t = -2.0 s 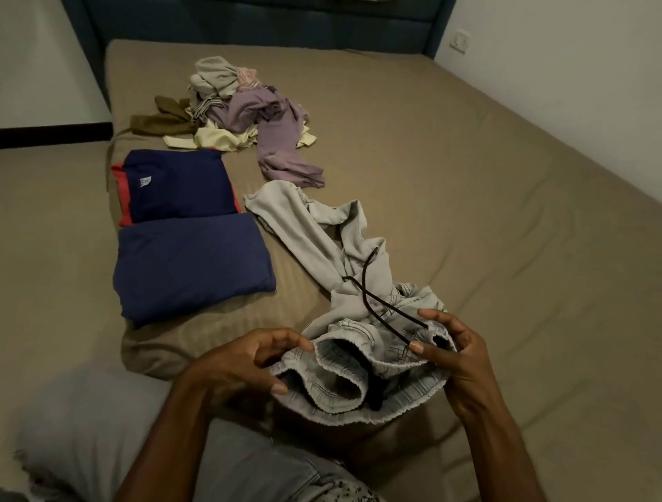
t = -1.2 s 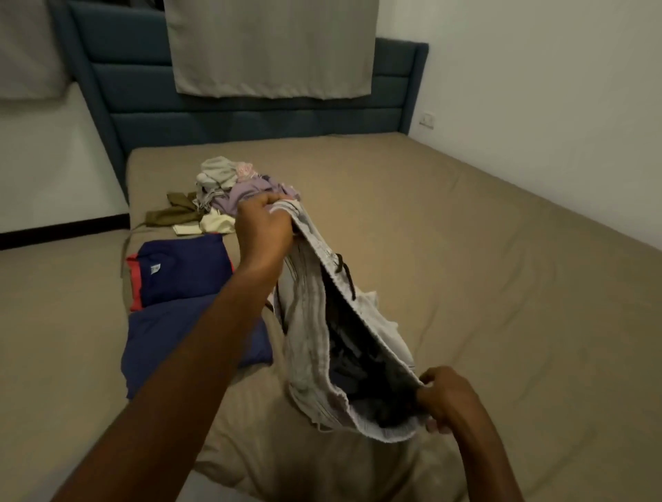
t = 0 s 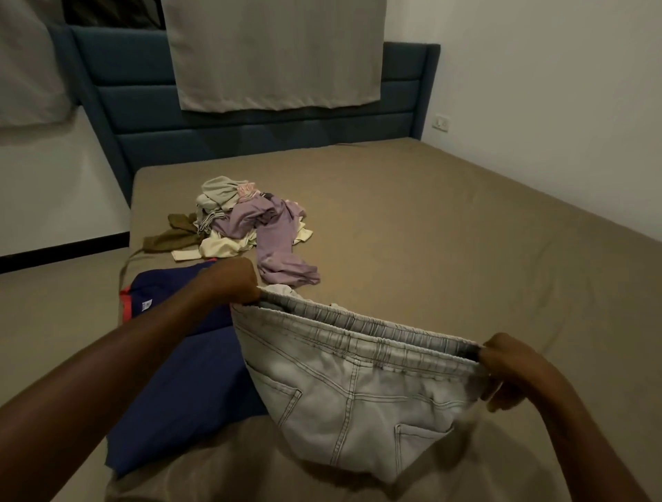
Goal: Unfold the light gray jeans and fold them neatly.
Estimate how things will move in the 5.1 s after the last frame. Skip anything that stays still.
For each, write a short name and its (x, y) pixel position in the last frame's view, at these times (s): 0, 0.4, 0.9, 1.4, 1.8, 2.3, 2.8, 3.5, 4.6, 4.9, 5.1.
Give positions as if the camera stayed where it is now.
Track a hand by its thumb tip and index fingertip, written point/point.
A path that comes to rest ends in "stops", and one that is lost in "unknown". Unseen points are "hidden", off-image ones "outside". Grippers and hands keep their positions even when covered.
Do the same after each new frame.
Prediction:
light gray jeans: (352, 388) (353, 306) (425, 10) (393, 325) (397, 374) (400, 415) (395, 420) (402, 378) (435, 306) (433, 315) (433, 314)
left hand: (251, 292)/(246, 297) (277, 219)/(281, 225) outside (284, 341)/(292, 331) (263, 415)/(279, 397) (259, 488)/(250, 454) outside/(263, 467) (372, 391)/(370, 391) (428, 229)/(436, 228) (432, 245)/(431, 240) (425, 252)/(422, 240)
right hand: (487, 375)/(485, 388) (457, 252)/(443, 251) outside (556, 382)/(555, 382) outside/(537, 465) outside outside (491, 349)/(495, 341) (458, 263)/(462, 249) (455, 264)/(458, 248) (464, 256)/(460, 246)

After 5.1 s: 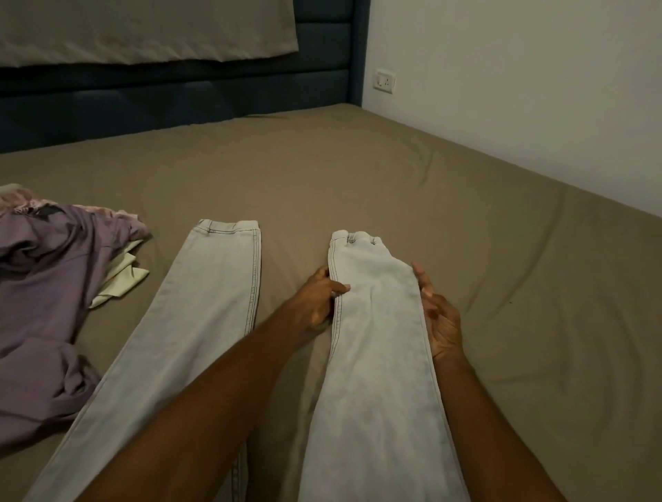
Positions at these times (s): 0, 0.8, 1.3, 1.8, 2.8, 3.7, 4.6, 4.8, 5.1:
light gray jeans: (367, 414) (368, 403) (365, 438) outside outside outside outside outside hidden
left hand: (350, 291)/(346, 265) (347, 291)/(350, 270) (352, 293)/(347, 271) (346, 390)/(316, 336) outside/(307, 478) unknown
right hand: (416, 296)/(408, 273) (398, 283)/(401, 254) (399, 329)/(400, 305) (406, 330)/(409, 304) (437, 421)/(454, 417) outside unknown

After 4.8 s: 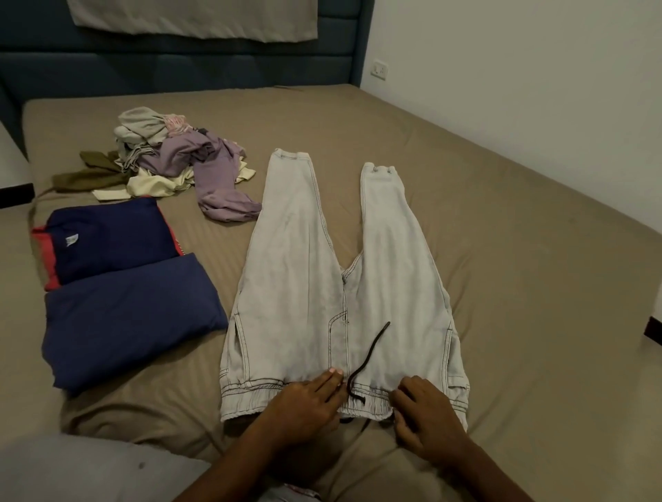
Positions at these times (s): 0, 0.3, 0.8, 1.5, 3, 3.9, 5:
light gray jeans: (343, 300) (345, 297) (347, 303) (342, 283) (399, 281) (403, 294) (349, 312)
left hand: (344, 416)/(343, 386) (265, 342)/(242, 337) (246, 345)/(240, 353) (249, 338)/(249, 334) (464, 360)/(448, 338) (375, 378)/(369, 363) (323, 307)/(309, 296)
right hand: (395, 412)/(399, 406) (377, 392)/(376, 357) (265, 306)/(273, 279) (245, 239)/(261, 225) (427, 233)/(423, 223) (431, 297)/(446, 296) (401, 270)/(400, 257)

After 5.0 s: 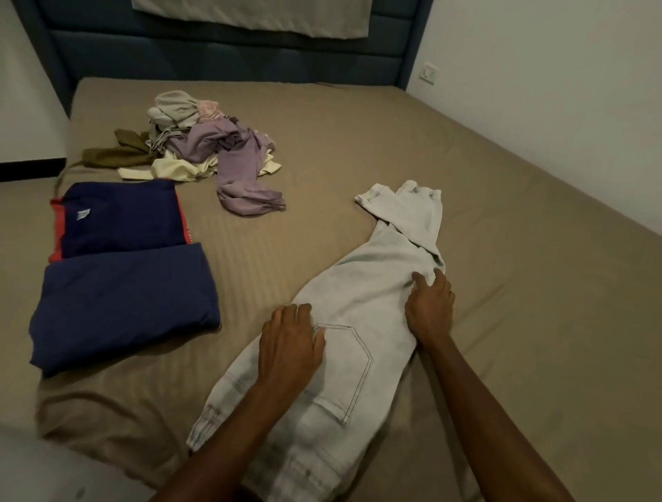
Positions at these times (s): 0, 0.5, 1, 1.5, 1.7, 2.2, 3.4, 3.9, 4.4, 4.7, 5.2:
light gray jeans: (352, 331) (379, 296) (386, 277) (387, 276) (390, 276) (389, 278) (396, 274) (370, 316) (365, 318) (355, 327) (341, 334)
left hand: (321, 324)/(308, 308) (371, 245)/(362, 252) (373, 233)/(372, 238) (381, 241)/(375, 245) (379, 242)/(375, 244) (378, 231)/(373, 233) (371, 211)/(400, 245) (386, 291)/(392, 285) (373, 300)/(375, 297) (346, 301)/(345, 301) (356, 317)/(358, 300)
right hand: (418, 292)/(419, 277) (403, 235)/(403, 211) (425, 200)/(429, 208) (425, 191)/(434, 205) (429, 192)/(446, 201) (430, 229)/(435, 234) (436, 177)/(423, 184) (378, 297)/(365, 267) (370, 266)/(371, 253) (368, 267)/(372, 253) (414, 278)/(436, 280)

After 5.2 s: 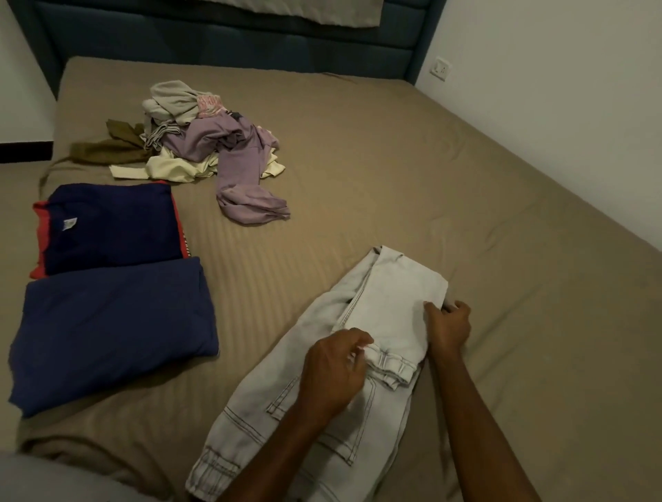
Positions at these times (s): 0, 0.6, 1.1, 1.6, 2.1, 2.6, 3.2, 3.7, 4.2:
light gray jeans: (346, 362) (345, 370) (343, 395) (304, 423) (303, 430) (309, 416) (306, 421) (312, 416) (308, 421)
left hand: (367, 353)/(368, 334) (324, 348)/(355, 368) (286, 333)/(349, 359) (294, 360)/(308, 355) (285, 331)/(286, 328) (276, 287)/(267, 299) (296, 300)/(276, 311) (294, 296)/(276, 331) (279, 323)/(254, 357)
right hand: (424, 301)/(445, 302) (432, 283)/(424, 272) (402, 410)/(389, 354) outside (417, 441)/(400, 411) (404, 376)/(400, 356) (405, 379)/(403, 373) (402, 385)/(401, 368) (393, 402)/(381, 377)

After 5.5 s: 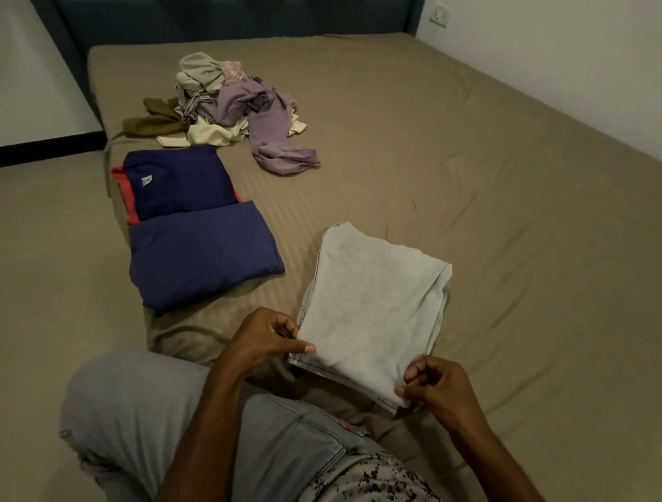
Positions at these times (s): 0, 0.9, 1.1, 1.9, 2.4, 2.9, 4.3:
light gray jeans: (370, 313) (370, 313) (367, 313) (368, 318) (385, 286) (391, 197) (358, 270)
left hand: (313, 350)/(298, 345) (312, 264)/(303, 281) (341, 224)/(324, 246) (305, 245)/(302, 256) (352, 227)/(351, 269) (306, 187)/(338, 199) (330, 267)/(292, 266)
right hand: (398, 393)/(408, 385) (443, 303)/(444, 321) (454, 270)/(447, 287) (440, 277)/(433, 296) (423, 273)/(412, 242) (395, 248)/(382, 212) (372, 228)/(386, 205)

